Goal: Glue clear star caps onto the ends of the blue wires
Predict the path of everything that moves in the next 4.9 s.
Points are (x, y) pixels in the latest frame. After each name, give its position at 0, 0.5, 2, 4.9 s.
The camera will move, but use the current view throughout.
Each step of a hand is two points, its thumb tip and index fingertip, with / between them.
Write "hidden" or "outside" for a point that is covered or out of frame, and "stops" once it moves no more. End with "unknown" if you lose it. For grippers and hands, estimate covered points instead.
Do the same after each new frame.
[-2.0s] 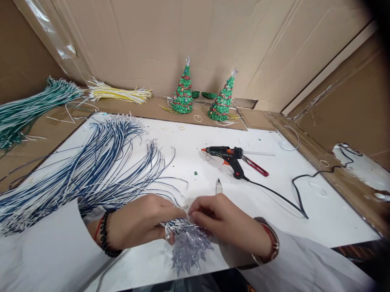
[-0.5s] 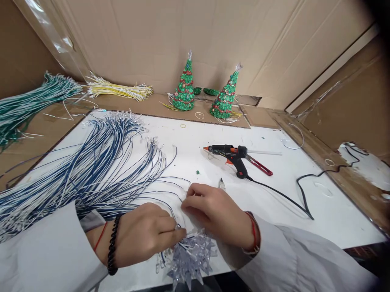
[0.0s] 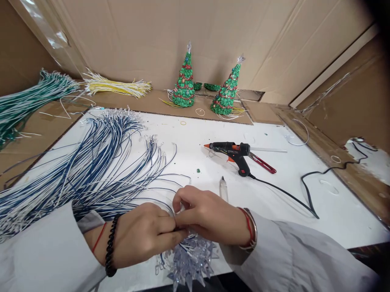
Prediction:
bunch of star-capped blue wires: (190, 260) (193, 250) (175, 205) (190, 242)
left hand: (179, 233)/(184, 236) (173, 227)/(197, 226) (171, 206)/(163, 223) (167, 207)/(181, 204)
right hand: (184, 222)/(180, 231) (200, 173)/(198, 178) (202, 242)/(197, 235) unknown

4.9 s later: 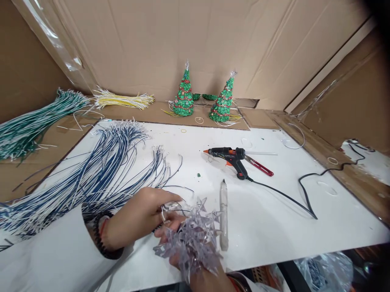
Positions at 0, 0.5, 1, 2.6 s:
bunch of star-capped blue wires: (192, 242) (234, 257) (235, 187) hidden
small bunch of uncapped blue wires: (167, 211) (157, 193) outside hidden
left hand: (171, 209)/(184, 206) (156, 190)/(166, 192) (59, 116)/(61, 125) (109, 123)/(121, 125)

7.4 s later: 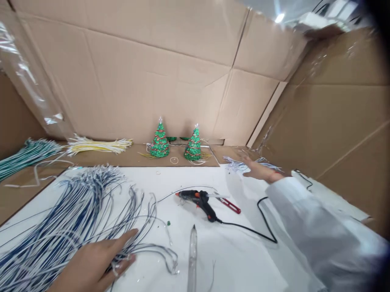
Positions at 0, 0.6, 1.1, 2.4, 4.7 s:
small bunch of uncapped blue wires: (117, 261) (62, 234) (104, 267) (145, 252) hidden
left hand: (129, 257)/(138, 233) (87, 227)/(91, 229) outside/(111, 258) (153, 243)/(148, 245) unknown
right hand: (241, 171)/(237, 159) outside outside outside unknown

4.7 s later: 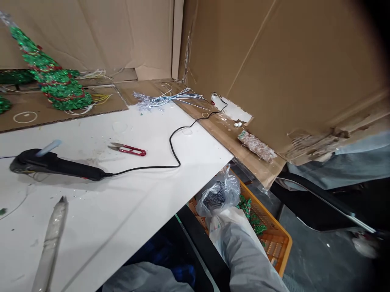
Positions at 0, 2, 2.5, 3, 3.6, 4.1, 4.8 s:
black hot glue gun: (49, 165) (49, 165) (49, 165) (49, 165) (49, 165) (49, 165) (48, 178)

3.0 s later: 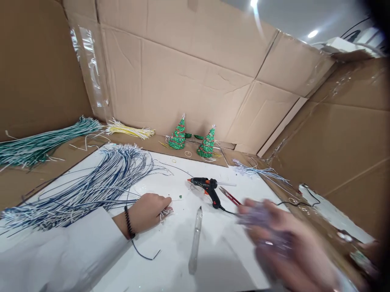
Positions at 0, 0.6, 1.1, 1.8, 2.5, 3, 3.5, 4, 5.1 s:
small bunch of uncapped blue wires: (165, 213) (164, 223) (161, 229) (164, 209) (159, 215) (161, 218) (162, 222) (162, 222) (160, 215)
black hot glue gun: (206, 185) (206, 185) (206, 185) (205, 184) (205, 198) (203, 201) (202, 204) (203, 203) (208, 185)
handful of loose clear star caps: hidden (159, 187) (161, 192) (167, 185) stops
single clear star cap: hidden hidden hidden hidden (172, 201) (172, 205) stops
left hand: (169, 207)/(165, 211) (166, 218)/(164, 218) (166, 222)/(162, 223) (171, 208)/(173, 198) (167, 202)/(164, 207) (166, 203)/(163, 211) (169, 207)/(163, 215) (167, 207)/(163, 216) (166, 205)/(164, 215)

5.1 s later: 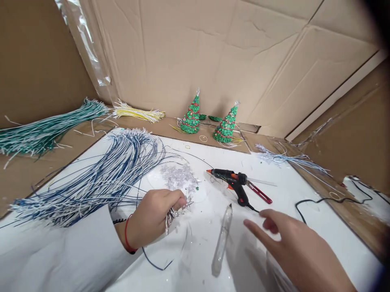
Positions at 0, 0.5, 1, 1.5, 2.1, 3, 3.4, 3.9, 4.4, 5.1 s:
small bunch of uncapped blue wires: (174, 213) (170, 214) (175, 216) (171, 208) (168, 206) (173, 216) (174, 218) (175, 221) (175, 217) (173, 218)
single clear star cap: (186, 202) (188, 201) (190, 207) (202, 188) (200, 196) (198, 206) stops
left hand: (181, 202)/(180, 211) (182, 202)/(182, 208) (187, 211)/(186, 206) (182, 199)/(183, 204) (178, 194)/(178, 202) (183, 203)/(182, 210) (185, 204)/(182, 213) (184, 207)/(176, 217) (184, 204)/(177, 214) (185, 208)/(186, 208)
right hand: (244, 219)/(254, 216) (187, 205)/(186, 196) (187, 215)/(188, 206) (201, 196)/(198, 189) (207, 199)/(194, 191) (203, 208)/(195, 205) (202, 210)/(195, 207) (201, 213)/(194, 210) (201, 209)/(194, 205) (201, 214)/(196, 207)

